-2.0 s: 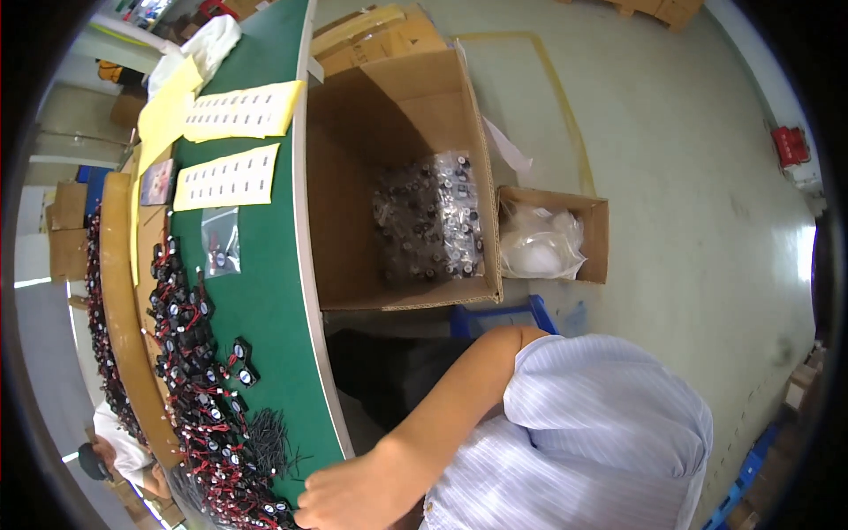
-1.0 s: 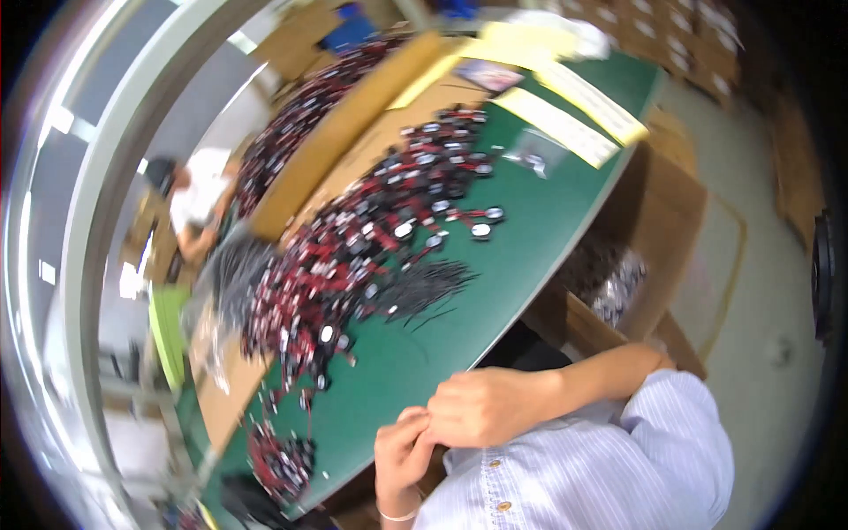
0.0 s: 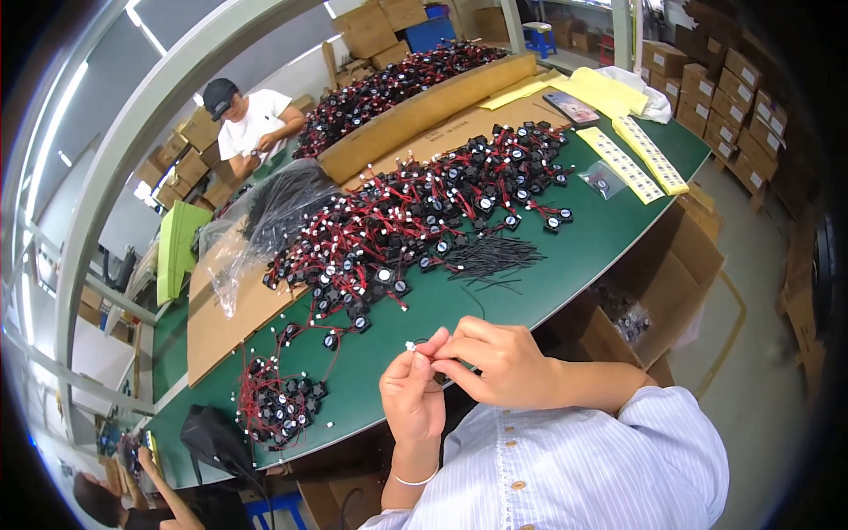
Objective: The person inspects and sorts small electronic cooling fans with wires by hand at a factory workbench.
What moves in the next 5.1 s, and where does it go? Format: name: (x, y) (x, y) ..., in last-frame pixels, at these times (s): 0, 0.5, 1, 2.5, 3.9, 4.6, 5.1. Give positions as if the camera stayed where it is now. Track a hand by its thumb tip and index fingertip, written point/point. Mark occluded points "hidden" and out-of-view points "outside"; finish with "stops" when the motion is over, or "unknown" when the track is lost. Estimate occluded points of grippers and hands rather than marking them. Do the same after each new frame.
small black fan with red wires: (440, 378) (466, 378) (458, 361) (463, 364) (492, 406) (471, 416) (474, 400)
left hand: (416, 357)/(429, 346) (455, 365)/(464, 355) (456, 366)/(465, 361) (444, 345)/(463, 336) (466, 381)/(484, 387) (464, 396)/(481, 391) (450, 399)/(473, 398)
right hand: (446, 367)/(448, 358) (461, 354)/(449, 344) (461, 352)/(460, 349) (468, 364)/(455, 356) (546, 221)/(541, 231) (494, 391)/(468, 367) (492, 365)/(495, 359)

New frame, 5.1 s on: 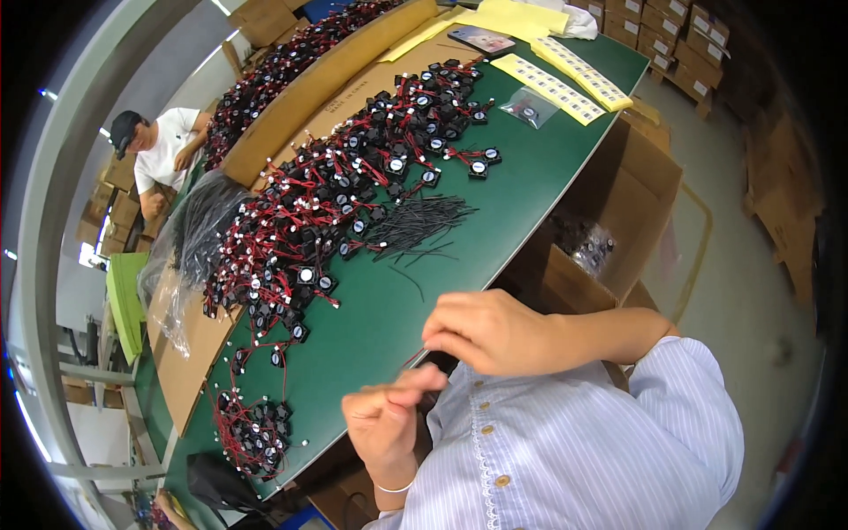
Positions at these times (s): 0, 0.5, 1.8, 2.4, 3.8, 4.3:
small black fan with red wires: (425, 400) hidden (427, 376) (426, 373) (461, 382) (448, 363)
left hand: (395, 410)/(423, 400) (434, 375)/(438, 365) (407, 358)/(425, 357) (405, 353)/(417, 348) (423, 364)/(447, 356) (427, 344)/(446, 343)
right hand: (438, 354)/(441, 345) (452, 378)/(456, 358) (432, 350)/(429, 351) (420, 351)/(418, 345) (443, 372)/(439, 382) (426, 338)/(415, 322)

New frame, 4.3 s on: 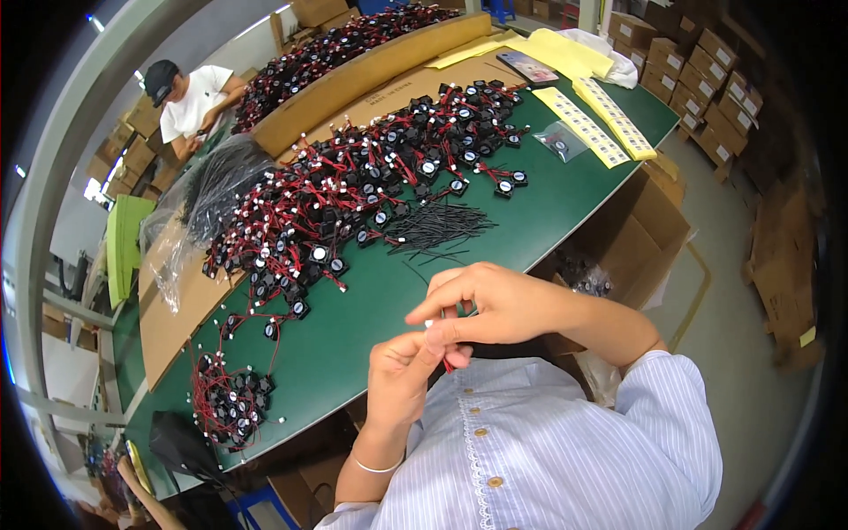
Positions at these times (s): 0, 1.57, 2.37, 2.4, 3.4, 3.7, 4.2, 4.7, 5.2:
small black fan with red wires: (450, 362) (412, 374) (422, 399) (422, 400) (418, 365) (415, 340) (400, 353) (412, 352) (435, 341)
black twist tie: (417, 273) (403, 285) (399, 360) (399, 362) hidden hidden (391, 318) (403, 324) (402, 318)
left hand: (433, 340)/(451, 343) (400, 353)/(416, 354) (419, 369)/(438, 376) (420, 370)/(439, 378) (406, 342)/(420, 352) (405, 322)/(417, 321) (387, 317)/(403, 322) (402, 323)/(419, 328) (423, 331)/(423, 325)
right hand: (436, 333)/(425, 318) (421, 298)/(427, 290) (428, 364)/(422, 369) (428, 364)/(423, 369) (420, 351)/(420, 350) (420, 328)/(409, 323) (438, 319)/(411, 309) (424, 335)/(429, 320) (430, 336)/(435, 343)

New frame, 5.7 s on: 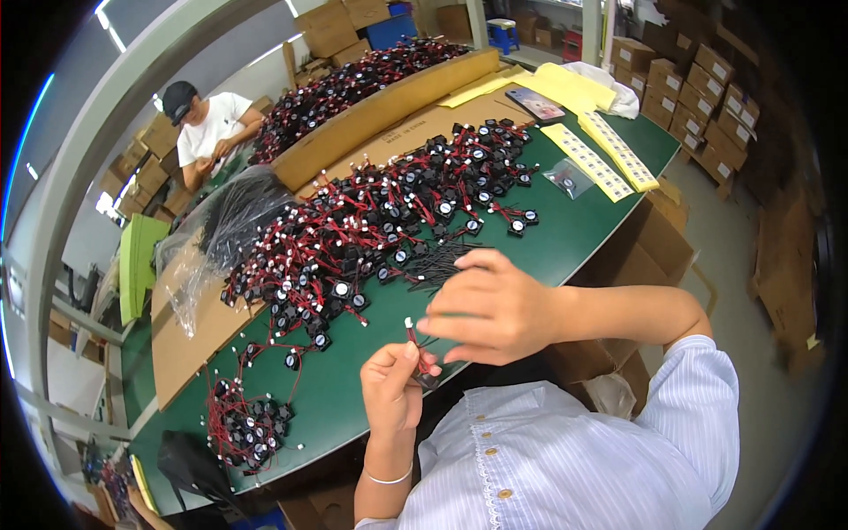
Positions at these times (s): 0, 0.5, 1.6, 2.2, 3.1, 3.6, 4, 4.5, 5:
small black fan with red wires: (425, 378) (444, 391) (405, 368) (432, 380) (415, 334) (408, 314) stops
small black fan with red wires: (292, 360) (292, 360) (292, 360) (292, 360) (292, 360) (281, 383) (272, 403) (365, 442) (363, 387)
black twist tie: (424, 344) hidden (409, 365) (431, 379) hidden hidden hidden hidden hidden
left hand: (407, 345)/(419, 351) (420, 358)/(432, 364) (410, 373)/(406, 376) (429, 378)/(426, 369) (346, 389)/(342, 382) (296, 395)/(287, 392) (247, 394)/(251, 393) (332, 414)/(349, 413) (338, 382)/(337, 357)
right hand: (448, 340)/(441, 320) (448, 365)/(454, 354) (426, 373)/(423, 361) (437, 390)/(430, 384) (392, 311)/(396, 302) (350, 370)/(332, 358) (346, 367)/(318, 351) (346, 362)/(316, 343) (406, 382)/(394, 362)

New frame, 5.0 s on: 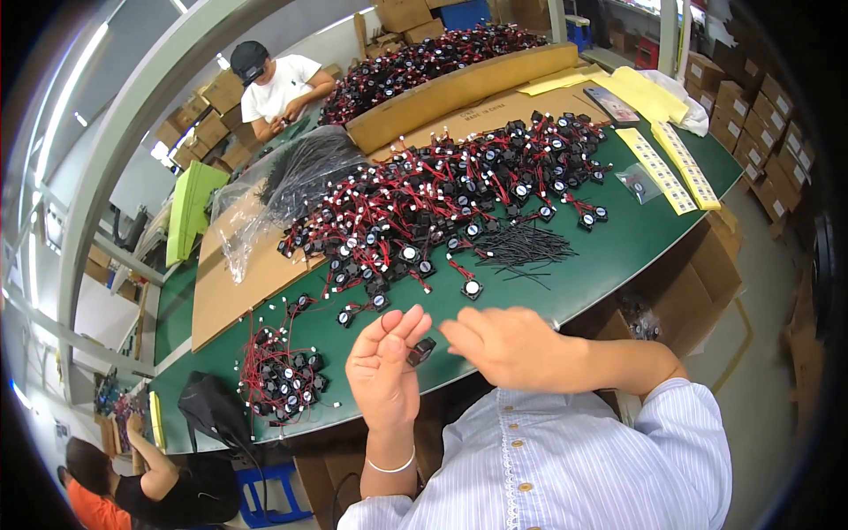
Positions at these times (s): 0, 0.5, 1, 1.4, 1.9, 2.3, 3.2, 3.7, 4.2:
small black fan with red wires: (420, 351) (461, 363) (437, 336) (454, 346) (475, 359) (485, 357) (478, 339) (501, 357) (513, 338)
left hand: (399, 341)/(401, 316) (452, 358)/(460, 342) (423, 325)/(419, 300) (474, 330)/(473, 315) (461, 334)/(473, 328) (473, 333)/(485, 327) (465, 325)/(471, 318) (464, 326)/(480, 307) (464, 325)/(475, 319)
right hand: (463, 353)/(456, 331) (477, 329)/(479, 317) (481, 339)/(456, 324) (494, 329)/(484, 314) (484, 335)/(473, 330) (484, 320)/(478, 305) (478, 325)/(471, 326) (480, 333)/(481, 351) (485, 342)/(486, 335)

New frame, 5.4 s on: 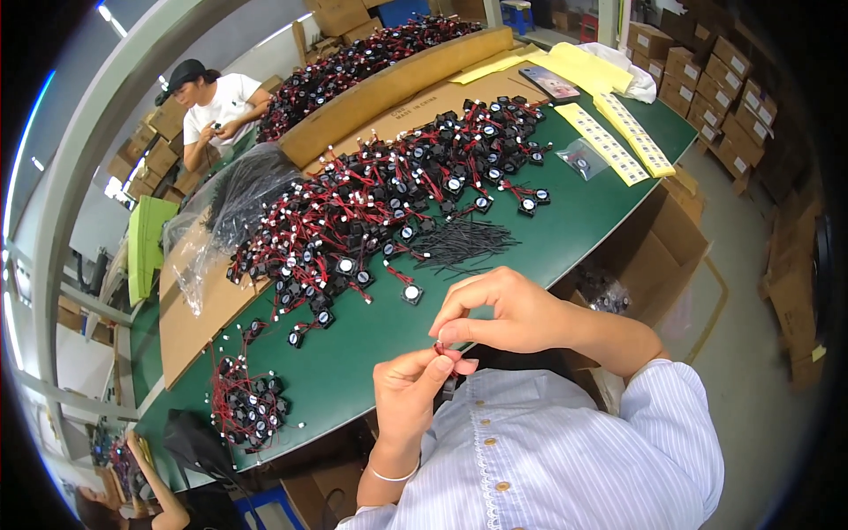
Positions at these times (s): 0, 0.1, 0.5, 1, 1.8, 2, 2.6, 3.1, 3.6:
small black fan with red wires: (449, 387) (450, 391) (450, 389) (447, 399) (428, 395) (437, 411) (448, 412) (451, 414) (446, 404)
black twist tie: (466, 270) (466, 270) (466, 270) (466, 270) (431, 353) (420, 377) (432, 385) (436, 389) (459, 388)
left hand: (445, 361)/(454, 350) (448, 362)/(458, 353) (454, 363)/(466, 360) (452, 376)/(463, 374) (421, 366)/(437, 369) (437, 384)/(451, 388) (454, 390)/(468, 403) (444, 394)/(469, 402) (441, 383)/(459, 405)
right hand: (449, 336)/(440, 329) (447, 337)/(444, 335) (450, 352)/(451, 347) (450, 351)/(447, 346) (451, 325)/(444, 313) (453, 368)/(435, 358) (458, 380)/(448, 380) (460, 386)/(451, 387) (449, 379)/(448, 381)

